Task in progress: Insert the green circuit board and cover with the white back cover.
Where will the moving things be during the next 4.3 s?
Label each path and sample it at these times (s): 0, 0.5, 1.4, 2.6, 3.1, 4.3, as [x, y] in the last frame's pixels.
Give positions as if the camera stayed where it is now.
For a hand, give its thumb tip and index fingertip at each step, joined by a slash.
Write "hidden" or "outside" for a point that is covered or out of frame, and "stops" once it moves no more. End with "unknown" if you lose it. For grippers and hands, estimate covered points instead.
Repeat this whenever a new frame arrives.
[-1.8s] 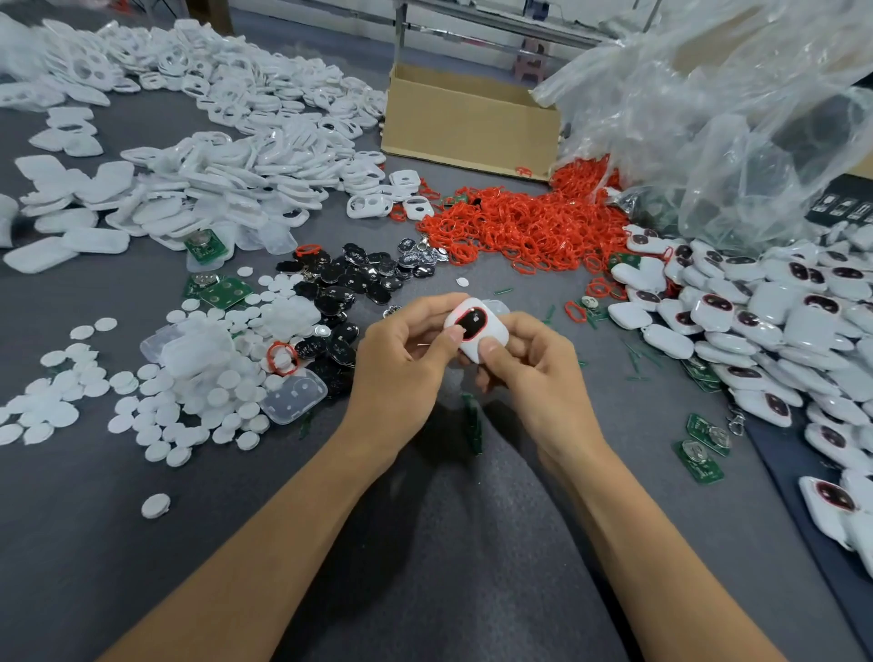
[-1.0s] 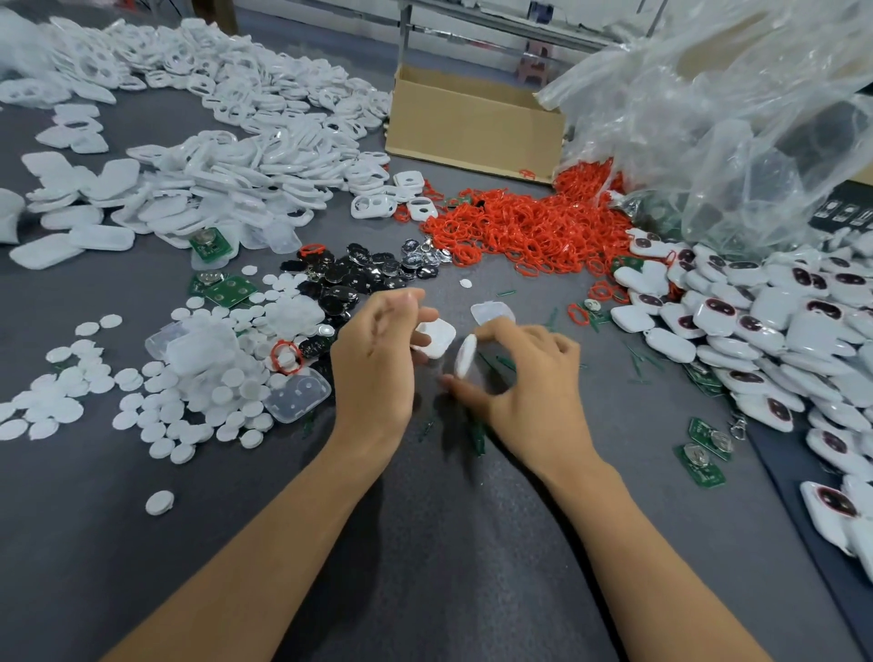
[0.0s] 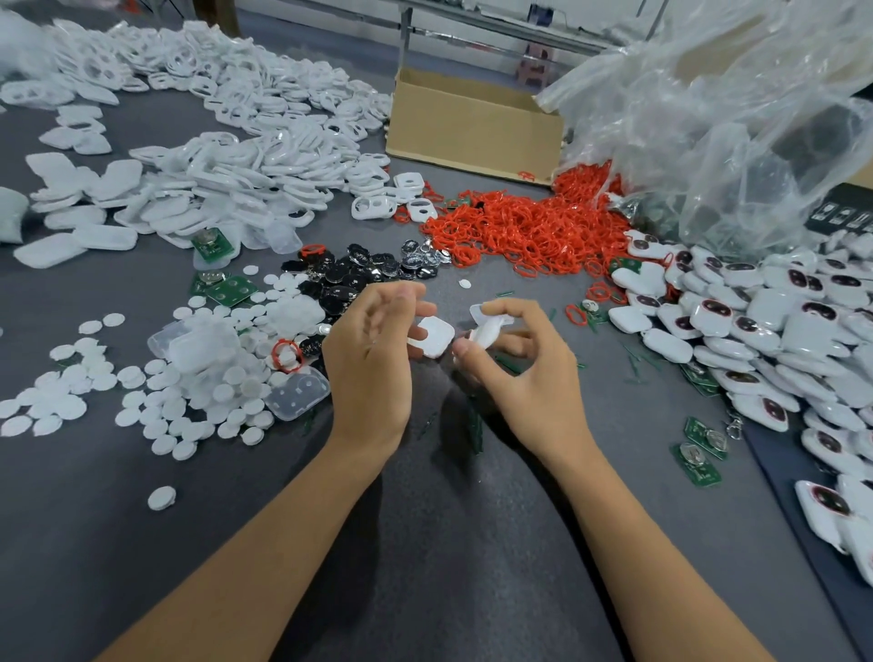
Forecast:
left hand: [406, 288]/[428, 291] [394, 282]/[426, 290] [417, 307]/[444, 303] [467, 335]/[486, 329] [453, 344]/[470, 370] [456, 341]/[474, 312]
right hand: [453, 345]/[475, 316] [469, 341]/[465, 310] [482, 343]/[486, 309] [473, 340]/[502, 305] [470, 334]/[488, 293] [486, 356]/[475, 327]

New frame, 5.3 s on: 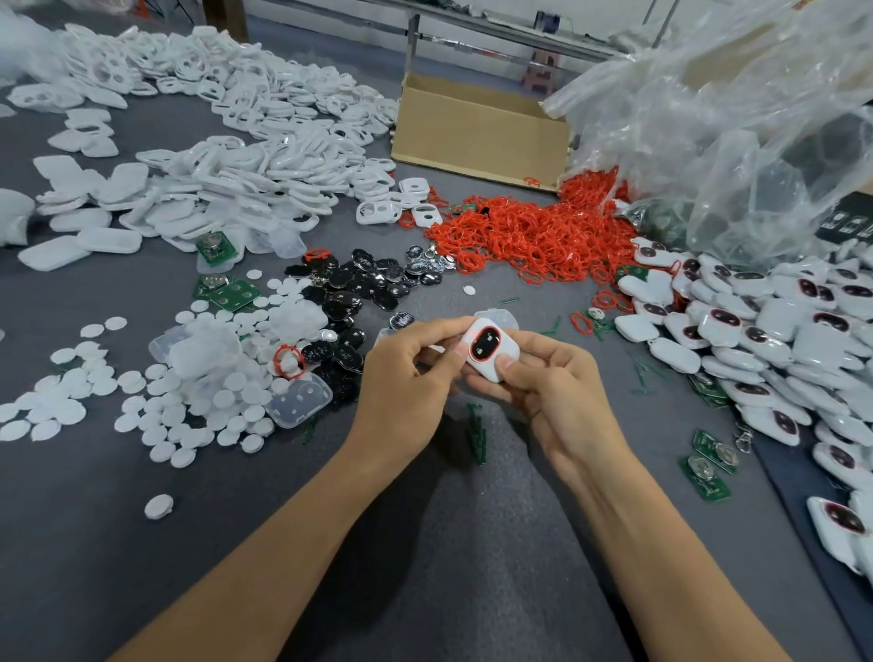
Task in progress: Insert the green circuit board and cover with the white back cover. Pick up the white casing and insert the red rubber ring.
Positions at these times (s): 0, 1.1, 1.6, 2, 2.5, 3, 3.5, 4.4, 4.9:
white front casing: hidden hidden hidden hidden [384, 206] [424, 338] [444, 335] [454, 367] [450, 362]
red rubber ring: [581, 322] [581, 322] [581, 322] [581, 322] [581, 322] [581, 322] [554, 336] [497, 365] [500, 340]
left hand: [462, 342]/[483, 315] [457, 337]/[474, 329] [458, 350]/[481, 342] [436, 363]/[451, 370] [445, 350]/[471, 347] [439, 346]/[436, 296] [450, 326]/[464, 342] [483, 358]/[488, 365] [490, 357]/[492, 359]
right hand: [492, 364]/[478, 337] [706, 304]/[648, 296] [437, 232]/[407, 199] [387, 236]/[381, 208] [402, 227]/[400, 212] [421, 330]/[431, 348] [588, 322]/[595, 328] [489, 368]/[502, 354] [504, 351]/[502, 343]

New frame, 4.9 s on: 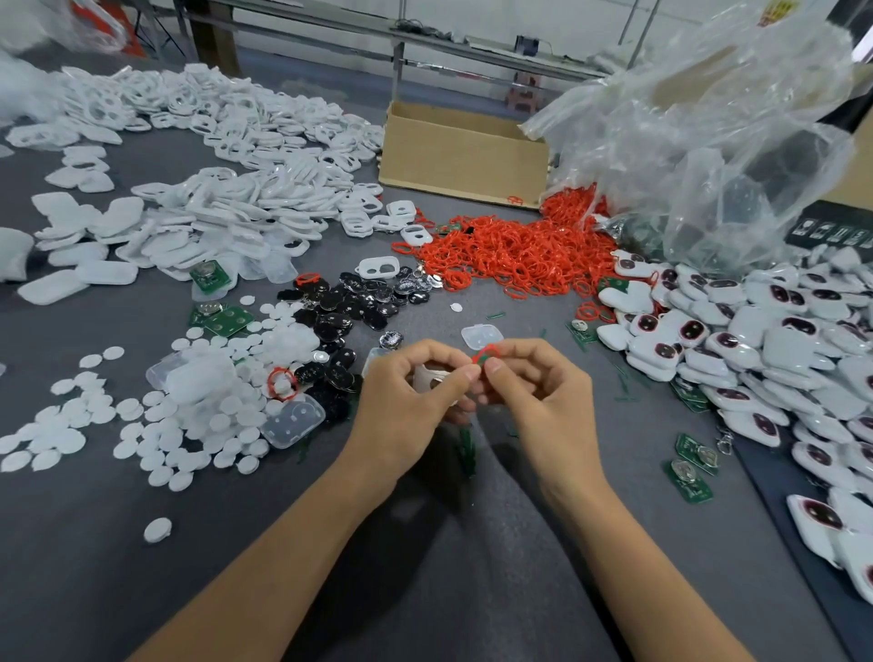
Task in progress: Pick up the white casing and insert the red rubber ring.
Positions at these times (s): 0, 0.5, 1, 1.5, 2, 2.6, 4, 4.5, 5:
white front casing: [436, 378] [456, 383] [474, 386] [467, 387] [463, 385] [465, 385] [459, 377] stops
red rubber ring: [486, 355] [468, 377] [481, 371] [475, 371] [471, 372] [468, 368] [459, 363] [468, 365] [468, 364]
black oval lens: [390, 340] [390, 340] [390, 340] [390, 340] [390, 340] [390, 340] [503, 343] [471, 366] [469, 364]
left hand: [475, 372]/[476, 373] [482, 399]/[472, 372] [474, 364]/[509, 373] [469, 363]/[500, 367] [469, 360]/[497, 366] [477, 367]/[504, 368] [452, 356]/[473, 360] [463, 358]/[481, 358] [462, 364]/[472, 351]
right hand: [488, 365]/[485, 358] [489, 368]/[483, 361] [496, 365]/[489, 361] [494, 364]/[483, 362] [485, 360]/[476, 358] [475, 362]/[454, 361] [507, 351]/[508, 343] [480, 375]/[477, 364] [470, 375]/[461, 370]

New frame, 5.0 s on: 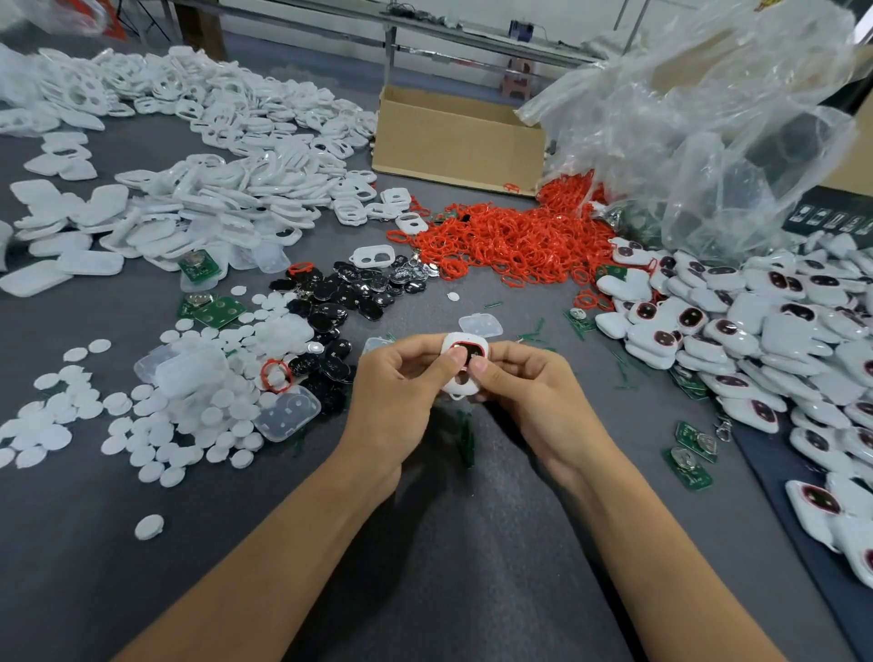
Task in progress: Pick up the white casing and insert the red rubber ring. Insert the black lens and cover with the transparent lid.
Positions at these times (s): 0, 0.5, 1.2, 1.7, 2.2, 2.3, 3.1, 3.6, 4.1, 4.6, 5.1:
white front casing: [464, 364] [480, 355] [463, 370] [462, 371] [461, 372] [461, 372] [446, 360] [446, 363] [452, 364] [436, 358] [438, 354]
red rubber ring: [467, 354] [483, 342] [452, 363] hidden hidden hidden [437, 357] [437, 358] hidden hidden hidden
black oval lens: [468, 354] [483, 342] [450, 365] [444, 366] [438, 366] [437, 366] [434, 358] [435, 360] [436, 359] [422, 357] [423, 356]
small white round button: hidden hidden hidden hidden hidden [342, 304] [457, 362] [458, 364] [464, 364] [450, 358] [450, 353]
left hand: [460, 353]/[471, 339] [463, 341]/[472, 338] [443, 377]/[457, 355] [432, 394]/[427, 357] [434, 380]/[440, 368] [442, 364]/[445, 357] [441, 357]/[441, 347] [446, 367]/[449, 348] [453, 366]/[452, 344] [444, 362]/[432, 332] [464, 375]/[442, 328]
right hand: [468, 364]/[459, 359] [496, 346]/[465, 342] [458, 387]/[452, 359] [329, 327]/[297, 335] [325, 324]/[303, 328] [346, 307]/[338, 299] [463, 364]/[460, 351] [470, 367]/[457, 329] [461, 364]/[456, 351] [511, 320]/[497, 305] [511, 300]/[507, 303]

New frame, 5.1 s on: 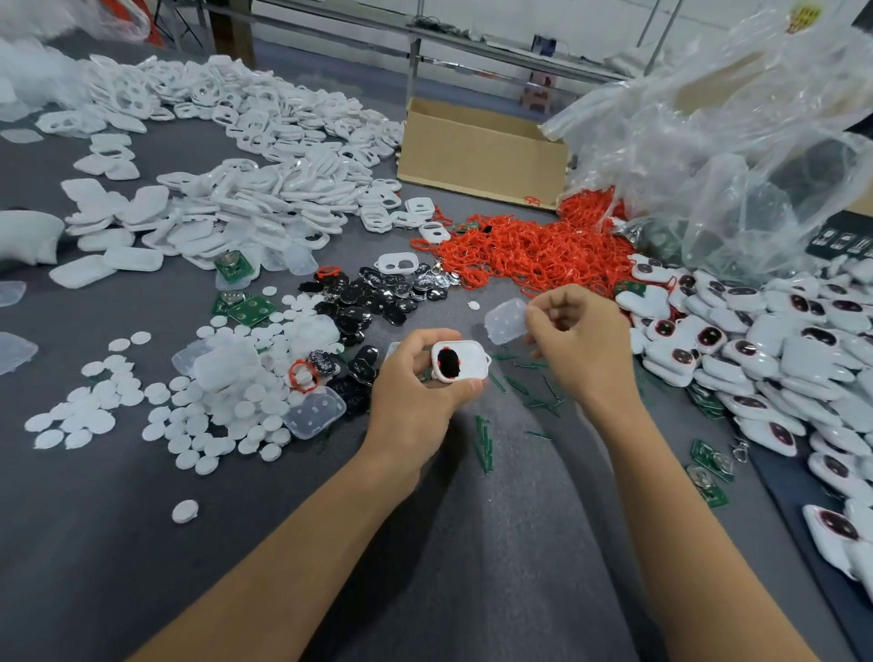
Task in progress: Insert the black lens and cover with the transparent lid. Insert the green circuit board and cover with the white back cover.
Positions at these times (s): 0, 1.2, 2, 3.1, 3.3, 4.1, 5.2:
white front casing: [460, 360] [463, 357] [490, 378] [484, 372] [483, 371] [476, 363] [473, 362]
black oval lens: [447, 362] [453, 359] [477, 378] [472, 373] [469, 372] [462, 365] [460, 364]
transparent lid: [506, 321] [462, 358] [488, 378] [483, 372] [481, 371] [474, 362] [472, 362]
green circuit board: [597, 333] [597, 333] hidden [567, 333] [552, 345] [537, 389] [550, 376]
left hand: [485, 383]/[465, 336] [484, 385]/[469, 336] [504, 407]/[493, 362] [499, 394]/[489, 356] [498, 391]/[488, 354] [492, 387]/[476, 346] [490, 382]/[475, 345]
right hand: [532, 311]/[528, 314] [488, 354]/[490, 344] [549, 302]/[500, 289] [569, 343]/[578, 317] [556, 363]/[556, 322] [544, 364]/[537, 387] [549, 394]/[554, 383]

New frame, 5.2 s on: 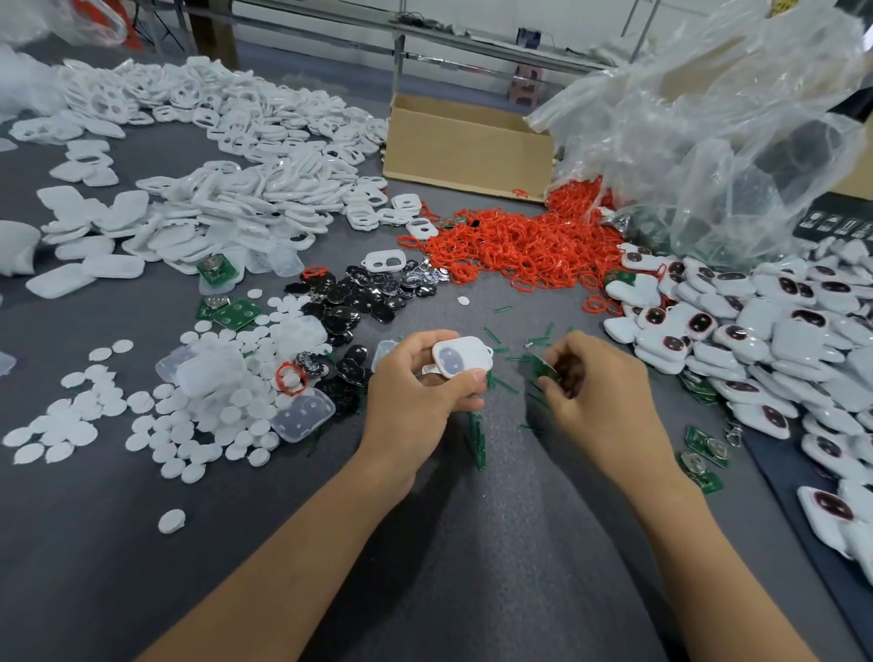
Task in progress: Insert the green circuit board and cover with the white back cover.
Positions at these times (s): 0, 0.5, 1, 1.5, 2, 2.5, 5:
white front casing: [462, 358] [463, 360] [480, 372] [482, 374] [481, 372] [481, 373] hidden
black oval lens: [450, 360] [450, 362] [467, 372] hidden hidden hidden hidden
transparent lid: [461, 358] [461, 360] [478, 372] hidden hidden hidden hidden
green circuit board: [542, 369] [502, 395] [511, 359] [481, 372] [480, 371] [480, 372] hidden
left hand: [481, 377]/[464, 340] [481, 381]/[465, 341] [496, 400]/[484, 351] [501, 408]/[494, 356] stops
right hand: [541, 387]/[545, 376] [514, 403]/[510, 390] [523, 365]/[523, 354] [496, 378]/[494, 366] [495, 377]/[494, 362] [496, 378]/[492, 364] [198, 277]/[168, 272]

